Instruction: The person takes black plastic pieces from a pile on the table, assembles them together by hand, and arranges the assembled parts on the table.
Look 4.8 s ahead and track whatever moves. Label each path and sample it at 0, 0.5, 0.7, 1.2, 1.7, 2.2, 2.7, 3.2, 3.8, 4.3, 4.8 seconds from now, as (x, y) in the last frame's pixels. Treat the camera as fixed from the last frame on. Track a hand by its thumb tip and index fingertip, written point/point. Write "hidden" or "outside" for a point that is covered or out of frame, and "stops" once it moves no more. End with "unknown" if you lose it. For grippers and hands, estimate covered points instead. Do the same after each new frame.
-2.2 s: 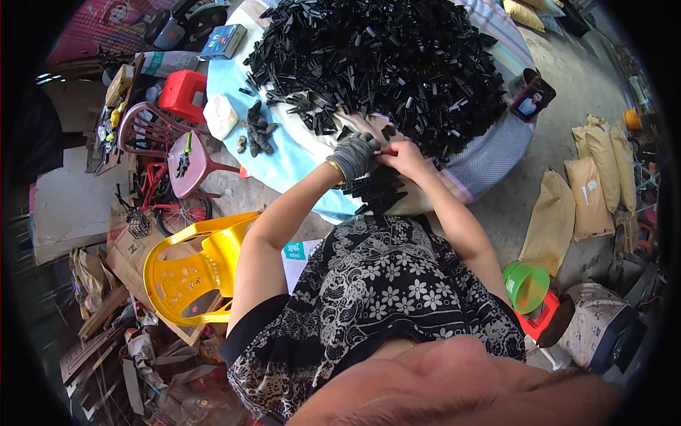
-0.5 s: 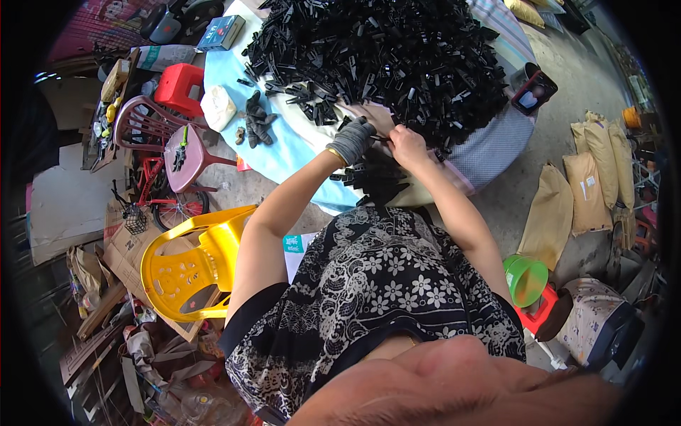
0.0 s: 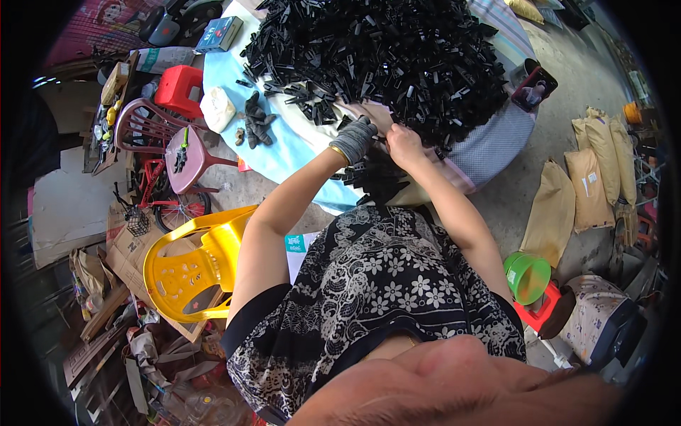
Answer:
black plastic piece: (380, 138) (386, 145) (385, 145) (383, 144) (380, 144) (388, 157) hidden hidden hidden hidden hidden
black plastic piece: hidden hidden hidden hidden hidden hidden hidden (355, 110) (378, 124) (384, 134) (387, 134)
left hand: (370, 141)/(369, 134) (382, 146)/(379, 133) (385, 144)/(383, 136) (385, 145)/(382, 138) (381, 152)/(382, 132) (374, 152)/(371, 143) (355, 90)/(342, 93) (350, 111)/(356, 108) (370, 129)/(369, 119) (371, 136)/(372, 124) (379, 138)/(376, 129)
right hand: (390, 140)/(392, 141) (388, 143)/(388, 136) (388, 144)/(389, 134) (393, 143)/(389, 135) (377, 146)/(378, 145) (393, 119)/(393, 115) (399, 124)/(400, 123) (389, 143)/(388, 136) (389, 138)/(396, 133) stops

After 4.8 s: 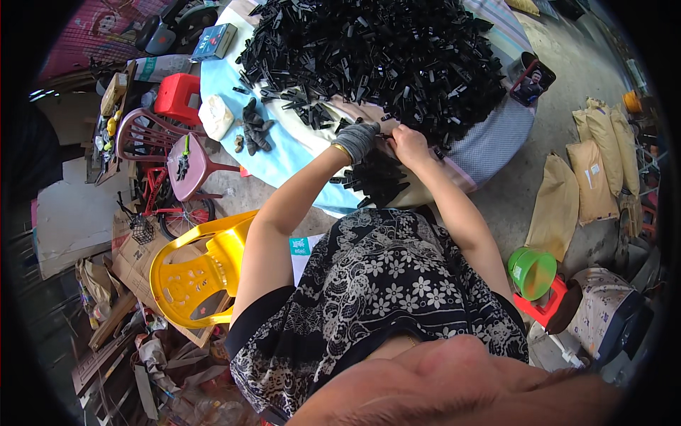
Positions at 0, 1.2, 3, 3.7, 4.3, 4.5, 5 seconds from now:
black plastic piece: hidden hidden hidden (391, 144) (414, 162) stops
left hand: (376, 140)/(373, 131) (391, 158)/(391, 138) (419, 108)/(418, 103) (390, 145)/(387, 137) (404, 167)/(403, 157) (405, 167)/(417, 150) (408, 165)/(414, 157)
right hand: (388, 140)/(394, 138) (388, 150)/(391, 133) (413, 140)/(410, 133) (409, 163)/(410, 157) (416, 166)/(418, 160) stops

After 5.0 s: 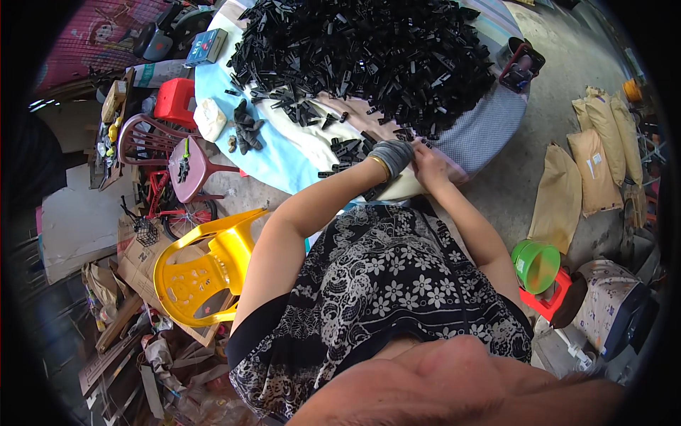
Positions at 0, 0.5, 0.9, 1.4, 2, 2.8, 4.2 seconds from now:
left hand: (400, 159)/(406, 150) (404, 161)/(410, 147) (398, 173)/(399, 157) (391, 126)/(384, 114) (394, 110)/(396, 101) (385, 148)/(390, 140) (399, 150)/(400, 144)
right hand: (411, 158)/(410, 152) (412, 159)/(408, 151) (399, 164)/(397, 163) (393, 156)/(400, 153) (406, 150)/(405, 145) (403, 150)/(398, 142) (407, 149)/(408, 142)

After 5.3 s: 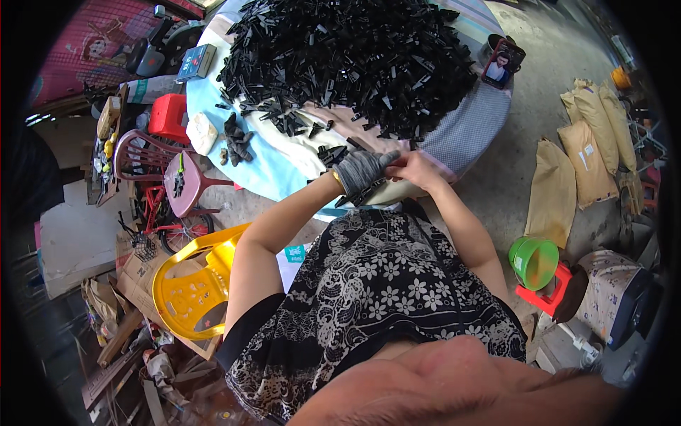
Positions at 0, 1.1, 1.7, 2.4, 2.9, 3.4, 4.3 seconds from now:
left hand: (387, 173)/(393, 160) (364, 116)/(352, 91) (387, 153)/(385, 142) (391, 161)/(399, 148) (391, 161)/(399, 147) (397, 171)/(407, 158) (380, 180)/(373, 163)
right hand: (384, 169)/(385, 169) (403, 159)/(401, 152) (404, 161)/(404, 155) (402, 158)/(400, 154) (402, 159)/(399, 153) (409, 163)/(406, 155) (410, 147)/(411, 139)

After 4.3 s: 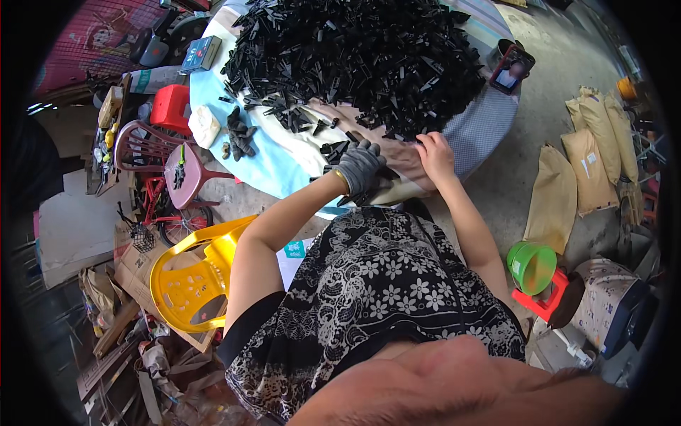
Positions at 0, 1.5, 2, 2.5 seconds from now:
left hand: (384, 181)/(377, 163) (384, 152)/(385, 143) (397, 164)/(399, 148) (406, 159)/(408, 151)
right hand: (415, 148)/(416, 141) (408, 160)/(410, 156) (408, 160)/(404, 151) (410, 161)/(412, 152)

